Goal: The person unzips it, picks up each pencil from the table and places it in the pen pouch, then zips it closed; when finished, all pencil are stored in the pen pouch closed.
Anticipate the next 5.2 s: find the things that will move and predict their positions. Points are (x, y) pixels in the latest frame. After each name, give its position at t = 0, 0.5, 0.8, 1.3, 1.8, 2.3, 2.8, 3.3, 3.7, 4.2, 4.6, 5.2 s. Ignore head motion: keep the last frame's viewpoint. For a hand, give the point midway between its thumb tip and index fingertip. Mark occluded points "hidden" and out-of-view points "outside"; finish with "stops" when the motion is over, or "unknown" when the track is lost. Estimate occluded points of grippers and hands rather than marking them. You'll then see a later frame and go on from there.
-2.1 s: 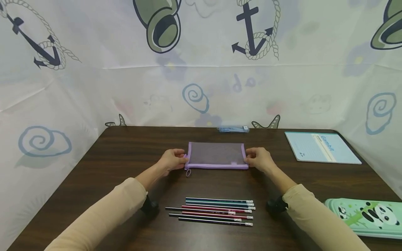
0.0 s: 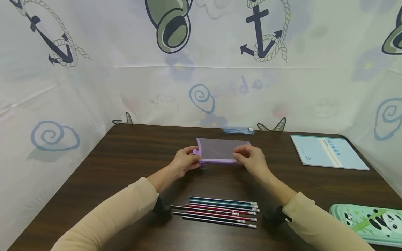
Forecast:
purple mesh pen pouch: (224, 151) (230, 150) (232, 151) (233, 151) (231, 152) (228, 152) (219, 152) (216, 149) (214, 148) (217, 148) (219, 151) (222, 149)
left hand: (195, 152) (200, 153) (202, 154) (203, 154) (203, 155) (199, 156) (190, 155) (184, 153) stops
right hand: (229, 154) (210, 166) (210, 169) (210, 168) (215, 167) (221, 166) (235, 161) (244, 159) (248, 158) (250, 156) (248, 151) (246, 152)

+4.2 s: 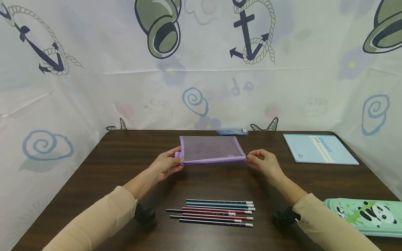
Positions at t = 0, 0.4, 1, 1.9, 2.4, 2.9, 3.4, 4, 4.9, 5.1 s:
purple mesh pen pouch: (211, 149) (214, 152) (216, 151) (216, 146) (214, 148) (215, 150) (218, 155) (221, 156) (227, 156) (228, 156)
left hand: (178, 154) (179, 154) (177, 153) (209, 161) (209, 159) (211, 157) (215, 160) (212, 166) (212, 192) (212, 196)
right hand: (243, 156) (241, 151) (240, 153) (237, 154) (235, 158) (227, 154) (220, 153) (227, 147) (232, 150) (234, 150)

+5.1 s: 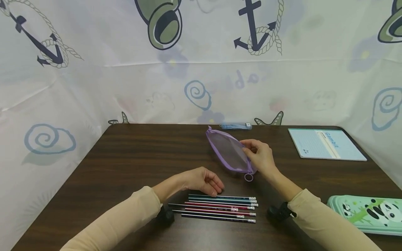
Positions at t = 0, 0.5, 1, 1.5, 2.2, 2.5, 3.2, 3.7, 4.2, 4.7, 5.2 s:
dark blue pencil: (222, 197) (221, 194) (220, 193) (213, 166) (226, 153) (227, 154) (230, 156) (230, 154) hidden hidden hidden
left hand: (214, 192) (212, 193) (208, 192) (205, 170) (221, 152) (221, 151) (223, 152) (224, 152) (227, 152) (228, 155) (233, 155)
right hand: (237, 146) (239, 147) (243, 145) (243, 144) (236, 147) (233, 148) (230, 151) stops

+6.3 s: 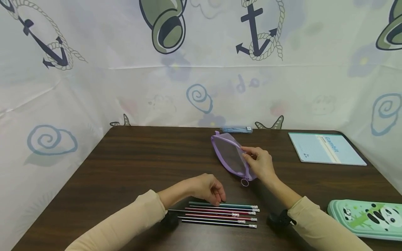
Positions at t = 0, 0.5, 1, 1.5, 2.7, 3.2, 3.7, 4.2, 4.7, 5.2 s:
teal pencil: (223, 205) (216, 198) (208, 168) (225, 160) (231, 159) hidden hidden hidden hidden hidden
dark blue pencil: (224, 208) (224, 208) (224, 208) (224, 208) (224, 208) (224, 208) (224, 208) (224, 208) (221, 200) (209, 182)
left hand: (215, 204) (207, 197) (204, 167) (219, 157) (223, 156) (226, 157) (221, 193) (215, 205) (211, 199) (199, 184)
right hand: (237, 152) (238, 152) (236, 153) (233, 154) (229, 156) (229, 155) (234, 153) (234, 153) (236, 153) (239, 152)

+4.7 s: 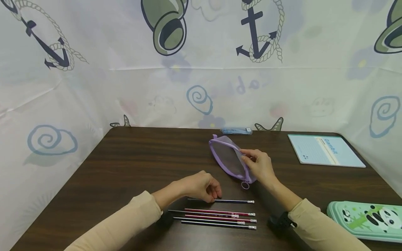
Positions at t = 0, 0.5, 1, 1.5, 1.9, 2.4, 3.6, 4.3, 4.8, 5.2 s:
dark blue pencil: (220, 201) (209, 183) (220, 163) (233, 164) (236, 165) hidden hidden hidden hidden hidden
red pencil: (220, 212) (220, 212) (220, 212) (220, 212) (220, 212) (220, 212) (220, 212) (219, 204) (214, 183) (217, 166)
left hand: (211, 200) (199, 185) (215, 159) (225, 157) (227, 158) (229, 160) (211, 207) (209, 203) (204, 185) (213, 164)

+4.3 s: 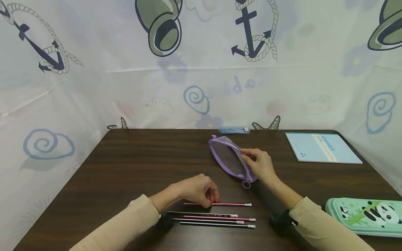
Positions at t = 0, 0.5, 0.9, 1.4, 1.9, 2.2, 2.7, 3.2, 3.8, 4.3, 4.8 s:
red pencil: (217, 204) (212, 183) (214, 166) (229, 166) (234, 168) hidden hidden hidden hidden hidden hidden
black sharpened pencil: (202, 214) (202, 214) (202, 214) (202, 214) (202, 214) (202, 214) (202, 214) (202, 214) (205, 213) (206, 208) (205, 182)
left hand: (207, 204) (202, 186) (211, 164) (222, 159) (226, 160) (228, 160) (227, 161) (215, 205) (202, 211) (201, 205) (204, 177)
right hand: (236, 153) (237, 154) (235, 155) (231, 157) (230, 158) (229, 158) (230, 157) (234, 155) stops

